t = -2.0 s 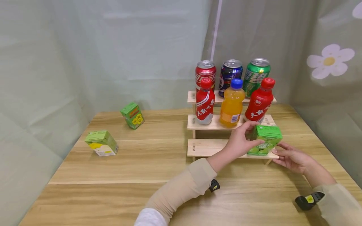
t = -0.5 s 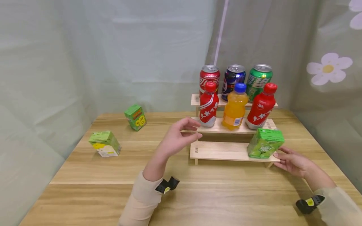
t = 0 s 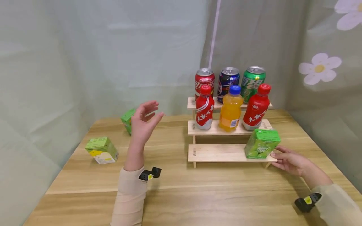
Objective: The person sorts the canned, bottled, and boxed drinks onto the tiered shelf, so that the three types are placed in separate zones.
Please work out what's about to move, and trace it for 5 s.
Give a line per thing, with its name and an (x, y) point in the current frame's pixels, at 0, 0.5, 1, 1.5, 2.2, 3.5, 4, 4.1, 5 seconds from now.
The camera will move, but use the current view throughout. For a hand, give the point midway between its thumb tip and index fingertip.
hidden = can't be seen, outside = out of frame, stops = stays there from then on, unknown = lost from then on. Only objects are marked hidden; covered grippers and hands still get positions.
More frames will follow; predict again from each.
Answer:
green drink carton with yellow flowers: (128, 121) (128, 121) (128, 121) (132, 122) (131, 123) (135, 103) (149, 103) (152, 104) (200, 125)
left hand: (153, 108) (123, 105) (121, 114) (120, 121) (121, 122) (123, 104) (136, 104) (140, 105) (188, 125)

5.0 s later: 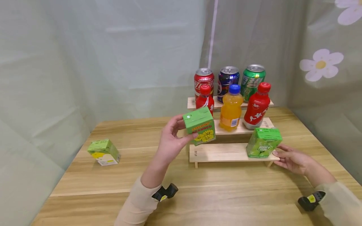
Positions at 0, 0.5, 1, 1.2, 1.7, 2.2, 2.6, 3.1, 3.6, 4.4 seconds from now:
green drink carton with yellow flowers: (200, 126) (220, 139) (229, 146) (230, 144) (234, 143) stops
left hand: (188, 126) (208, 136) (218, 143) (219, 141) (222, 139) (220, 141) (201, 145) (163, 145) (113, 136) (95, 141)

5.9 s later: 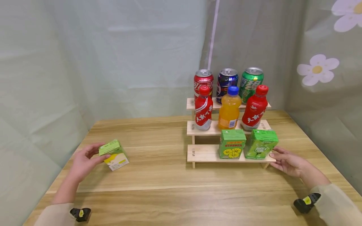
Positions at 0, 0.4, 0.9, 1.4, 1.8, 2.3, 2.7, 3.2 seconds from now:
light green, yellow and white drink carton: (114, 155) (123, 157) (136, 156) (154, 155) (171, 152) (191, 148) (199, 146) (205, 144)
left hand: (100, 151) (108, 152) (123, 151) (141, 149) (158, 145) (179, 140) (189, 138) (195, 136)

